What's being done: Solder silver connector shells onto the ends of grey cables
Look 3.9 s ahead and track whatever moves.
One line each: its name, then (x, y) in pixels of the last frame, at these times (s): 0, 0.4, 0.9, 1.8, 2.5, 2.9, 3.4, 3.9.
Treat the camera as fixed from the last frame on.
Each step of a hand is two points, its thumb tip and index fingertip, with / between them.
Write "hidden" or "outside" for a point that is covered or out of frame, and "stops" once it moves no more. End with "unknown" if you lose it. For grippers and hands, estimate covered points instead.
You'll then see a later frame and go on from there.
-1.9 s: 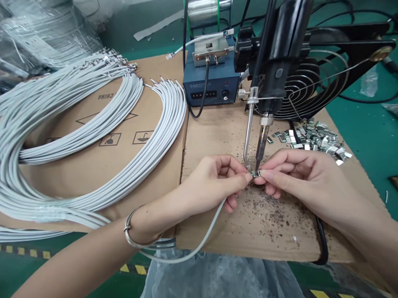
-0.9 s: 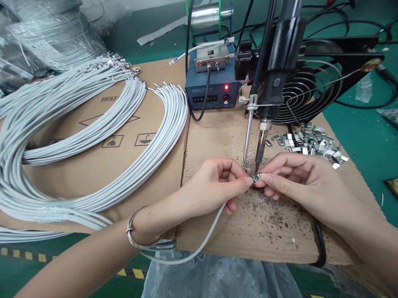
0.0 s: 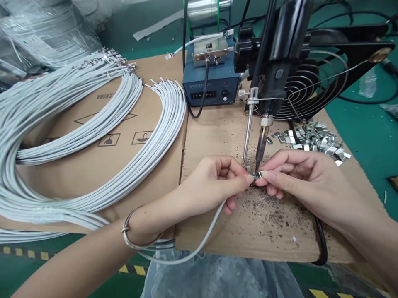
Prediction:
grey cable: (206, 238) (206, 238) (205, 244) (210, 275) (196, 264) (194, 251) (197, 238) (199, 237)
silver connector shell: (259, 175) (257, 175) (258, 180) (280, 217) (264, 207) (255, 191) (255, 176) (256, 176)
left hand: (260, 185)/(246, 184) (259, 182)/(246, 184) (260, 186)/(249, 189) (289, 227)/(265, 225) (271, 214)/(249, 214) (255, 191)/(244, 194) (255, 179)/(244, 182) (259, 180)/(244, 182)
right hand: (258, 179)/(260, 176) (257, 178)/(259, 177) (258, 186)/(262, 183) (283, 216)/(290, 225) (265, 206)/(270, 209) (254, 191)/(258, 192) (255, 176)/(260, 179) (257, 179)/(260, 180)

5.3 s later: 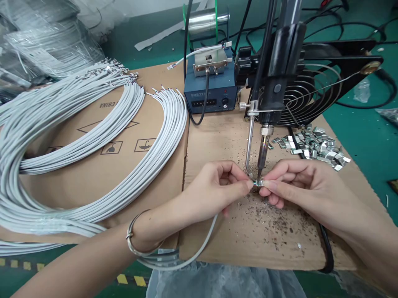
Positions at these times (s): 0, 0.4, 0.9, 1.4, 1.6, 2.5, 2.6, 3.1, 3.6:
grey cable: (203, 247) (203, 248) (204, 248) (202, 252) (201, 254) (201, 255) (202, 261) (259, 272) outside
silver connector shell: (260, 183) (260, 183) (259, 184) (259, 184) (258, 184) (260, 186) (264, 191) (279, 257) outside
left hand: (262, 186)/(247, 188) (261, 189)/(248, 190) (255, 186)/(251, 192) (247, 190)/(253, 190) (247, 190)/(252, 189) (248, 193)/(253, 191) (253, 200)/(259, 198) outside/(257, 275) outside
right hand: (260, 186)/(264, 187) (260, 185)/(263, 186) (260, 186)/(263, 187) (260, 190)/(262, 186) (263, 191)/(264, 188) (261, 187)/(263, 189) (265, 196)/(269, 194) (271, 262)/(282, 260) outside

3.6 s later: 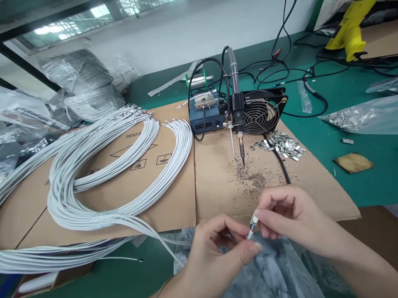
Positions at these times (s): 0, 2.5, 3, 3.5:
left hand: (263, 245)/(248, 243) (151, 194)/(155, 191) (141, 180)/(143, 183) (143, 186)/(141, 187)

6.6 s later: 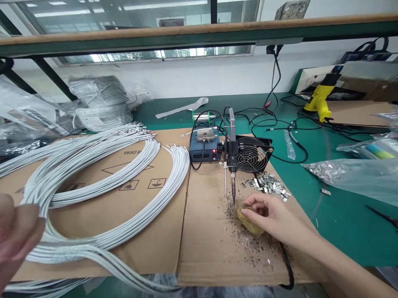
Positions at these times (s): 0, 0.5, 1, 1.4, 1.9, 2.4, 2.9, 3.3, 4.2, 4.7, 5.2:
yellow-brown sponge: (250, 220) (302, 212) (319, 211) stops
grey cable: hidden hidden (225, 286) (233, 293) (236, 276) (225, 269) (225, 266) (216, 257) (226, 272) (221, 261) (226, 270)
right hand: (244, 210)/(245, 213) (294, 205)/(291, 201) (266, 245)/(260, 238) (237, 270)/(249, 285) (242, 254)/(244, 281) (230, 262)/(229, 269) (230, 264)/(231, 273) (216, 249)/(224, 259) (223, 277)/(236, 276) (232, 264)/(233, 281) (227, 263)/(228, 276)

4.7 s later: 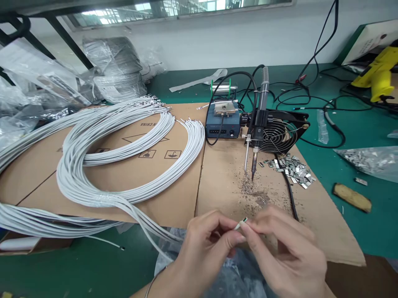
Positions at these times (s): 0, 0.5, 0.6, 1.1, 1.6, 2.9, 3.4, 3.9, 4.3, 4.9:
grey cable: (238, 227) (243, 235) (244, 238) (249, 240) (246, 236) (242, 240) (242, 231) (243, 237) (243, 240) (238, 235)
left hand: (244, 233)/(240, 237) (245, 237)/(242, 255) (246, 238)/(244, 257) (250, 244)/(251, 251) (248, 241)/(243, 251) (249, 246)/(237, 253) (252, 239)/(237, 244) (254, 248)/(238, 249) (251, 248)/(240, 253) (241, 236)/(240, 247)
right hand: (249, 231)/(251, 245) (244, 229)/(244, 240) (245, 233)/(250, 246) (260, 235)/(259, 239) (246, 233)/(251, 241) (238, 239)/(245, 242) (243, 227)/(253, 241) (246, 235)/(250, 240) (244, 233)/(251, 239) (242, 234)/(244, 234)

